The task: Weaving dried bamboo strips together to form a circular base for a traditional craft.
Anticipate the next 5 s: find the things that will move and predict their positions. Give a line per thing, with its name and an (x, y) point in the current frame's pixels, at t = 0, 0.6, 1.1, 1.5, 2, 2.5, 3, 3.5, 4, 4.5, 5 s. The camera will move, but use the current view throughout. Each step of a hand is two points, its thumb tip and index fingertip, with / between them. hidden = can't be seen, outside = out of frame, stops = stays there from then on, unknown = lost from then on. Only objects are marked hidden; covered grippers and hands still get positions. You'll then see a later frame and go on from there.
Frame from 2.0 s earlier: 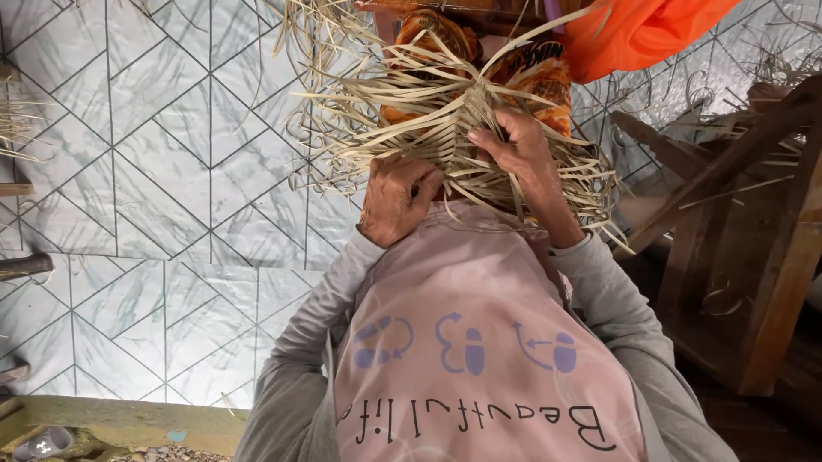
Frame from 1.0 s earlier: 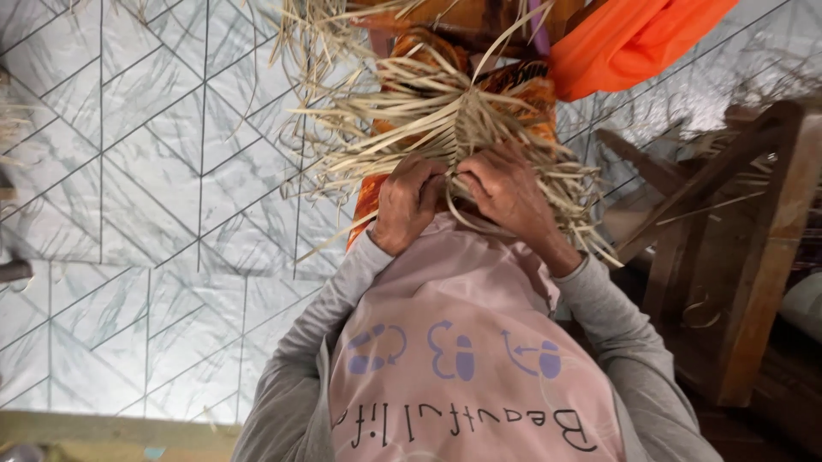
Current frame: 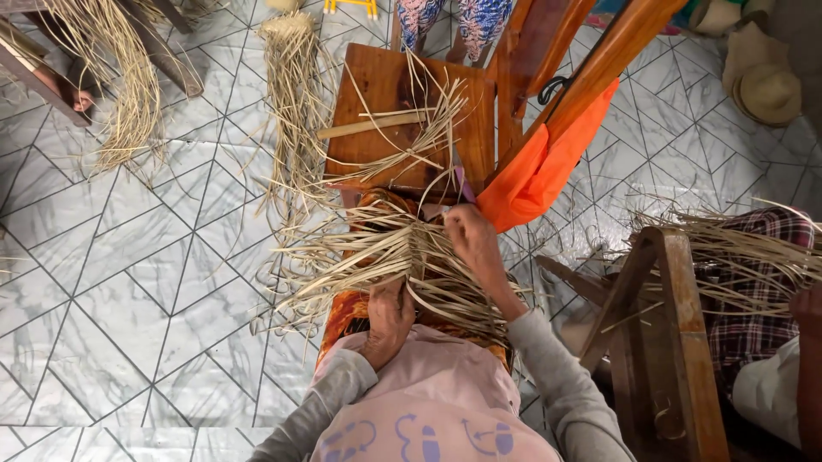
partly woven bamboo strip base: (408, 261) (402, 273) (400, 273) (386, 277) (390, 279) (381, 274) (383, 276) (389, 276) (380, 278) (380, 281) (370, 278)
left hand: (409, 284)/(410, 278) (378, 258)/(385, 259) (378, 263)/(386, 262) (379, 267)/(384, 265) (381, 270)/(381, 274) (371, 265)/(377, 263) (372, 262)/(377, 260) (373, 262)/(379, 265) (375, 264)/(381, 262) (382, 264)/(386, 266) (378, 275)/(380, 274)
right hand: (446, 220)/(445, 222) (466, 303)/(456, 291) (446, 244)/(444, 241) (396, 275)/(393, 282) (525, 153)/(512, 143) (397, 235)/(391, 236) (397, 251)/(396, 256) (429, 287)/(428, 288) (378, 243)/(377, 245) (381, 270)/(383, 269) (369, 288)/(367, 292)

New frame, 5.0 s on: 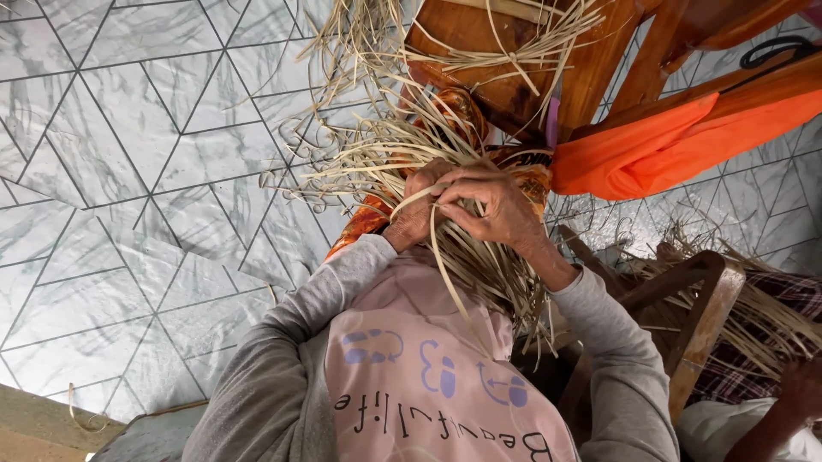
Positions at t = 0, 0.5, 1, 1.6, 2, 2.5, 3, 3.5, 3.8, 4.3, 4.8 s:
left hand: (462, 194)/(460, 193) (455, 192)/(455, 198) (461, 187)/(457, 192) (448, 187)/(443, 179) (443, 177)/(448, 180) (455, 182)/(457, 179) (455, 176)/(452, 179) (447, 175)/(448, 189) (445, 180)/(447, 192) (454, 187)/(453, 194) (452, 179)/(457, 191)
right hand: (445, 204)/(440, 206) (468, 158)/(468, 170) (470, 221)/(467, 226) (481, 171)/(474, 169) (471, 187)/(465, 177) (467, 190)/(463, 181) (472, 176)/(476, 177) (476, 172)/(476, 167) (484, 180)/(480, 175) (475, 181)/(473, 174) (478, 176)/(477, 176)

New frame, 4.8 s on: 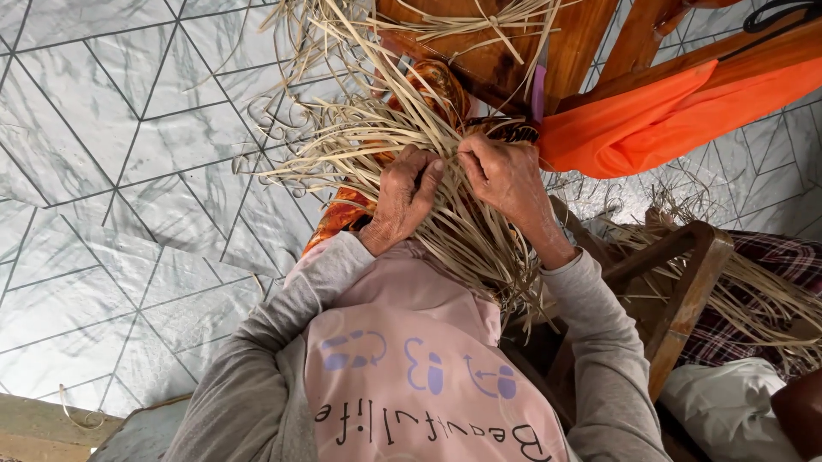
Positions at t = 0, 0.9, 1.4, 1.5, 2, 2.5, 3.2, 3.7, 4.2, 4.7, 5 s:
partly woven bamboo strip base: (444, 173) (437, 178) (442, 180) (444, 181) (453, 179) (451, 180) (477, 195) (472, 205) (483, 204) (487, 195) (483, 193)
left hand: (434, 159)/(441, 171) (431, 159)/(441, 160) (440, 163)/(441, 166) (440, 162)/(440, 165) (454, 173)/(452, 173) (446, 167)/(448, 166) (467, 163)/(465, 161) (468, 178)/(479, 176) (481, 185)/(484, 187) (487, 181)/(479, 186) (497, 182)/(479, 197)
right hand: (464, 152)/(463, 152) (450, 171)/(447, 171) (456, 183)/(453, 186) (463, 186)/(459, 185) (474, 170)/(462, 171) (469, 151)/(458, 135) (500, 184)/(496, 184) (489, 203)/(490, 197) (548, 177)/(524, 179) (560, 153)/(554, 145) (499, 184)/(504, 180)

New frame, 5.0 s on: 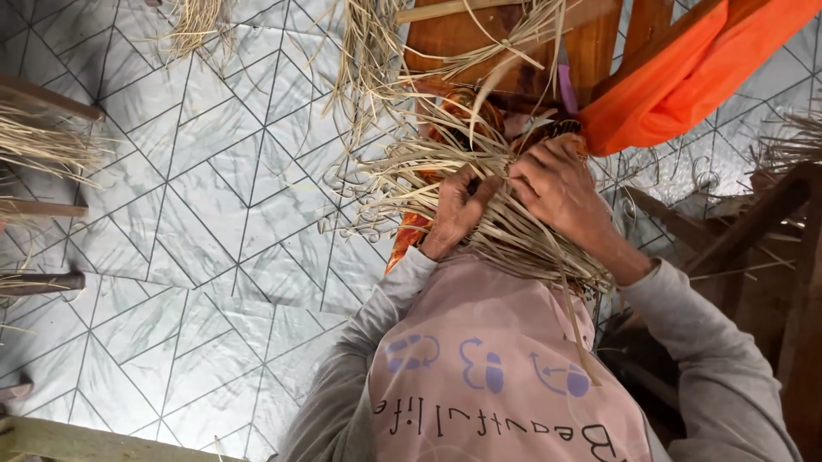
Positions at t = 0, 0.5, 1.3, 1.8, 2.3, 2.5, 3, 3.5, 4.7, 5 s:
right hand: (511, 180)/(513, 176) (499, 206)/(505, 187) (511, 201)/(512, 194) (523, 201)/(524, 199) (527, 194)/(524, 202) (525, 194)/(520, 200) (527, 205)/(523, 205) (506, 212)/(514, 180) (513, 221)/(508, 207) (512, 204)/(509, 188)

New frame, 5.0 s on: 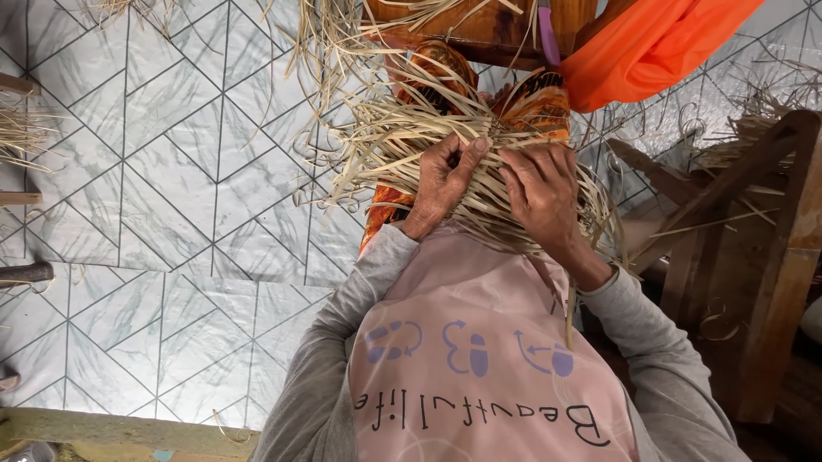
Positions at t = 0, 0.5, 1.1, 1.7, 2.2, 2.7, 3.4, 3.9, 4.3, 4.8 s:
left hand: (480, 140)/(474, 166) (477, 138)/(477, 163) (484, 144)/(475, 165) (496, 151)/(483, 178) (491, 167)/(487, 172) (489, 171)/(486, 174) (488, 160)/(485, 156) (490, 158)/(488, 158) (495, 157)/(495, 154) (493, 152)/(490, 149)
right hand: (501, 167)/(499, 148) (501, 168)/(497, 159) (504, 171)/(504, 165) (503, 184)/(495, 172) (494, 208)/(473, 179) (508, 179)/(503, 167) (507, 172)/(501, 172) (504, 157)/(498, 157) (510, 119)/(500, 114) (505, 136)/(501, 120)

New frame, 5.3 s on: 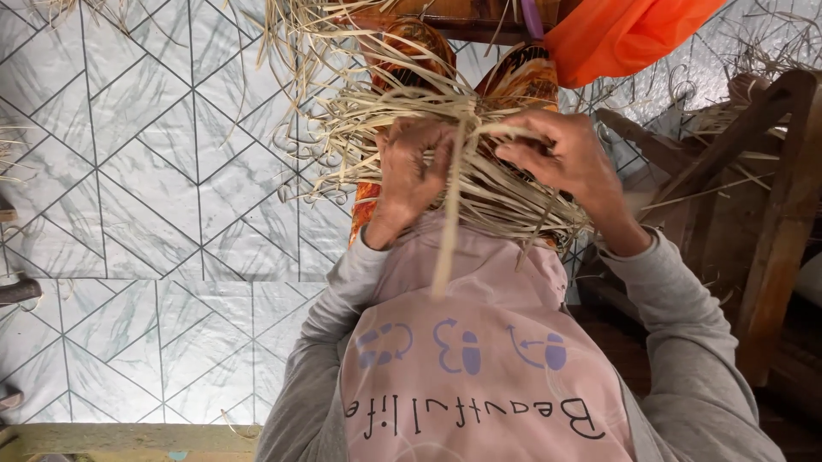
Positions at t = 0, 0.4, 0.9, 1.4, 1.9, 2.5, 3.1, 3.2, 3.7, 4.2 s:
partly woven bamboo strip base: (465, 149) (465, 152) (469, 152) (467, 155) (454, 158) (433, 155) (412, 163) (408, 162) (398, 166) (400, 161)
left hand: (460, 129)/(465, 141) (457, 143)/(459, 145) (461, 148)/(471, 156) (466, 130)/(462, 144) (446, 131)/(441, 136) (396, 153)/(393, 159) (394, 166)/(389, 179) (390, 164)/(385, 176) (381, 169)/(376, 167) (376, 172)/(367, 181)
right hand: (507, 148)/(499, 128) (591, 150)/(581, 151) (486, 157)/(479, 150) (488, 176)/(477, 167) (573, 186)/(557, 203) (501, 118)/(506, 84) (424, 142)/(419, 105) (423, 142)/(417, 108) (407, 181)/(397, 151) (412, 174)/(412, 132)

